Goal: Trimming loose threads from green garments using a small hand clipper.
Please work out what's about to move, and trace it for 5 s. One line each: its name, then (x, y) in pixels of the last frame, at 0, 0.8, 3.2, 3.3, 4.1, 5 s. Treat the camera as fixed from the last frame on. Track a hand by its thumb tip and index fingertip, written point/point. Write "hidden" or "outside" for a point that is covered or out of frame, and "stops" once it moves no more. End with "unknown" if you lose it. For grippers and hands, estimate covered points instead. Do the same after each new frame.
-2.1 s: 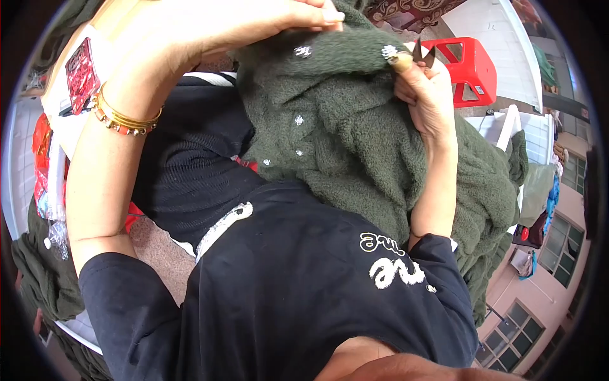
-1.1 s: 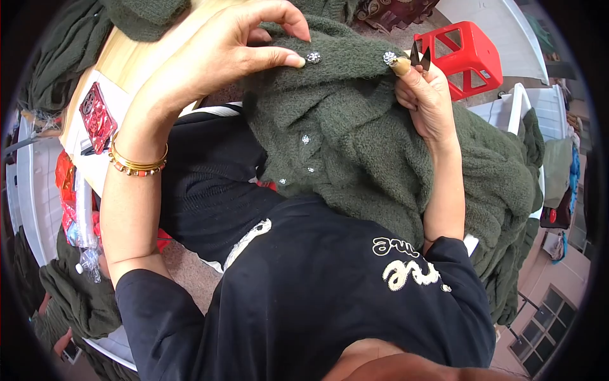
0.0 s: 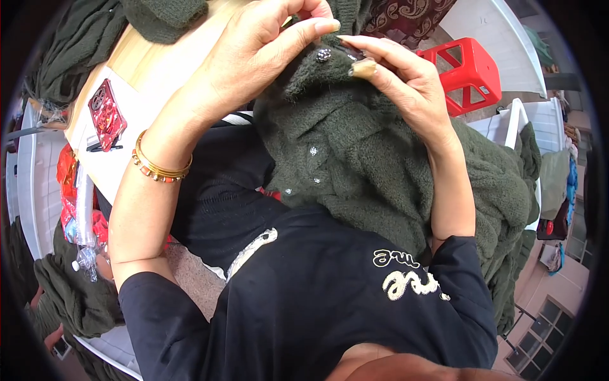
small metal thread clipper: (356, 53) hidden hidden hidden (417, 65) hidden
green knit garment with jeweled buttons: hidden hidden (374, 165) (372, 165) (298, 138) (341, 182)
left hand: (326, 33)/(335, 34) (317, 15)/(316, 15) (321, 210)/(319, 190) (314, 224)/(307, 209) (290, 77)/(286, 71) (255, 182)/(259, 166)
right hand: (366, 67)/(348, 40) (369, 73)/(352, 50) (451, 100)/(443, 88) (448, 101)/(440, 88) (415, 83)/(408, 69) (451, 105)/(443, 85)

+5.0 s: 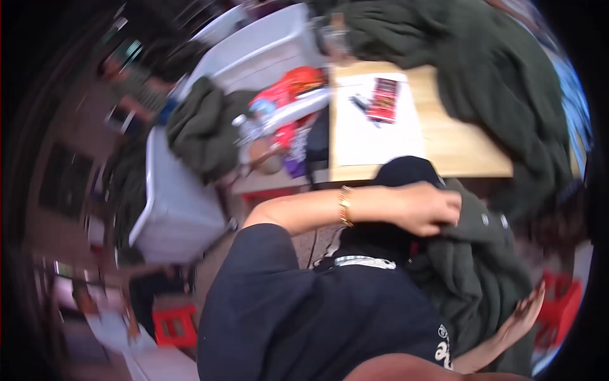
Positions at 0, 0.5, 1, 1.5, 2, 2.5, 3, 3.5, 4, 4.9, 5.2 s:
small metal thread clipper: hidden hidden hidden hidden hidden hidden (501, 256) (518, 269) stops
green knit garment with jeweled buttons: (471, 271) (473, 249) (475, 242) (476, 251) (473, 253) (468, 269) (462, 276) (467, 282) (470, 281) stops
left hand: (438, 230)/(450, 224) (447, 239)/(439, 225) (449, 230)/(439, 220) (447, 231)/(438, 223) (446, 234)/(437, 226) (436, 244)/(439, 233) (419, 251)/(425, 240) (479, 245)/(493, 226) (481, 232)/(486, 235) (477, 239)/(477, 238) (475, 232)/(475, 230)
right hand: (537, 297)/(543, 283) (530, 266)/(536, 252) (532, 257)/(538, 244) (529, 266)/(532, 257) (529, 267)/(532, 258) (528, 271)/(534, 254) (496, 256)/(497, 245) (509, 270)/(505, 266) (510, 269)/(506, 272) (510, 270)/(508, 262) (509, 267)/(509, 259)

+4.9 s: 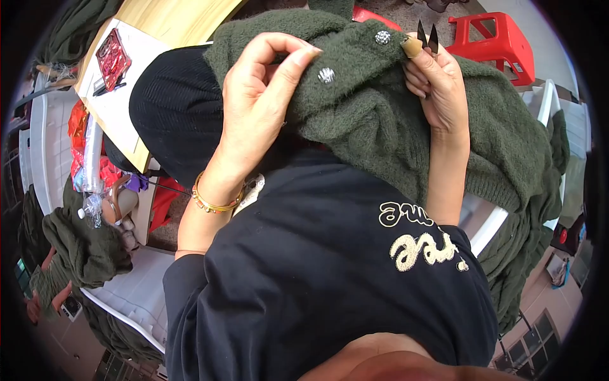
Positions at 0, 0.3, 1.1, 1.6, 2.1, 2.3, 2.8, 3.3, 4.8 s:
small metal thread clipper: (428, 40) (423, 40) (352, 72) (350, 76) (340, 73) (368, 56) (376, 65) (313, 105) (310, 86)
green knit garment with jeweled buttons: (362, 100) (358, 102) (357, 125) (357, 123) (354, 122) (326, 109) (338, 119) (334, 141) (325, 140)
left hand: (310, 56)/(312, 54) (293, 53)/(296, 49) (309, 61)/(308, 49) (306, 62)/(305, 51) (292, 53)/(296, 45) (239, 58)/(244, 47) (270, 123)/(273, 104) (268, 111)/(268, 102) (272, 88)/(258, 92)
right hand: (412, 47)/(399, 39) (407, 45)/(397, 35) (355, 86)/(336, 59) (360, 92)/(339, 65) (359, 83)/(339, 61) (372, 62)/(357, 38) (401, 76)/(378, 44) (330, 116)/(304, 92) (328, 96)/(304, 71)

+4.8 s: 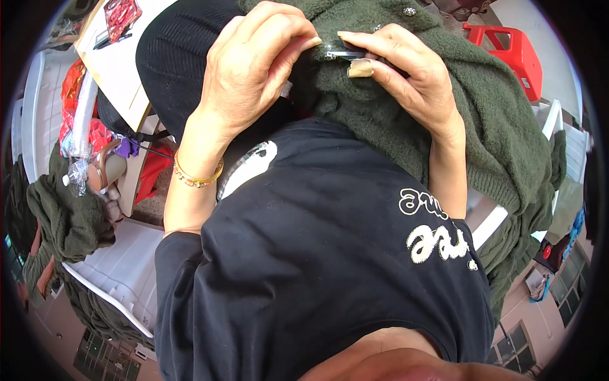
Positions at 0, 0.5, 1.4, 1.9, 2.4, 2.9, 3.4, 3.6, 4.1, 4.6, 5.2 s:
small metal thread clipper: (348, 52) (346, 56) (466, 64) (484, 61) (483, 61) (458, 38) (379, 24) (385, 23) (372, 32) (425, 50) (513, 70)
green knit garment with jeweled buttons: (366, 105) (364, 100) (382, 76) (394, 81) (396, 81) (387, 75) (375, 90) (376, 88) (378, 92) (376, 76) (397, 77)
left hand: (316, 42)/(303, 42) (314, 28)/(314, 22) outside (365, 33)/outside (351, 12)/(356, 5) outside (343, 2)/outside (353, 0)/outside (355, 6)/(352, 3) outside (387, 11)/(359, 4)
right hand: (365, 66)/(345, 36) (359, 66)/(339, 37) (443, 60)/(438, 46) (460, 58)/(460, 41) (455, 53)/(455, 37) (451, 42)/(446, 13) (393, 41)/(378, 11) (396, 39)/(381, 11) (384, 51)/(368, 20) (407, 55)/(403, 36) (492, 60)/(486, 44)

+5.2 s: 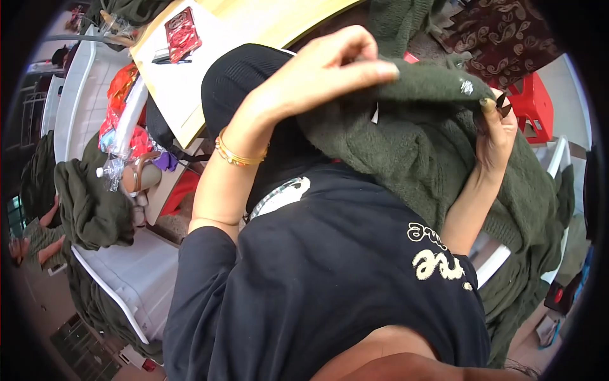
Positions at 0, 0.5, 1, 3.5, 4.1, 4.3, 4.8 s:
small metal thread clipper: (502, 106) (476, 109) (435, 65) (533, 63) (539, 87) (536, 97) (469, 110)
green knit garment with jeweled buttons: (400, 129) (375, 120) (368, 112) (95, 213) stops
green knit garment with jeweled buttons: (523, 195) (523, 195) (523, 195) (523, 195) (523, 195) (439, 150) (426, 148)
left hand: (388, 76)/(370, 69) (269, 58)/(273, 53) (254, 93)/(271, 73) (150, 94)/(157, 86) (284, 40)/(287, 22) (372, 110)/(361, 89) (380, 108)/(392, 95)
right hand: (483, 101)/(479, 87) (458, 103)/(465, 70) (428, 69)/(430, 57) (537, 45)/(533, 37) (555, 78)/(547, 67) (538, 83)/(531, 77) (452, 112)/(439, 85)

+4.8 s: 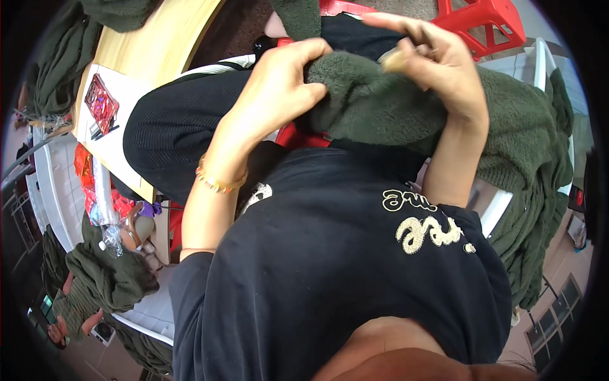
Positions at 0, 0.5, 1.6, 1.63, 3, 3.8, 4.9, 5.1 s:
small metal thread clipper: (419, 48) hidden hidden hidden (471, 23) (431, 13) (337, 56) (331, 55)
green knit garment with jeweled buttons: (385, 103) (441, 70) (382, 98) (381, 98) (392, 80) (378, 75) (370, 94) (365, 95)
left hand: (310, 80)/(321, 59) (361, 105)/(351, 76) (313, 51)/(330, 46) (314, 51)/(331, 46) (321, 54)/(335, 38) (301, 37)/(296, 34) (301, 41)/(301, 35) (294, 39)/(298, 37)

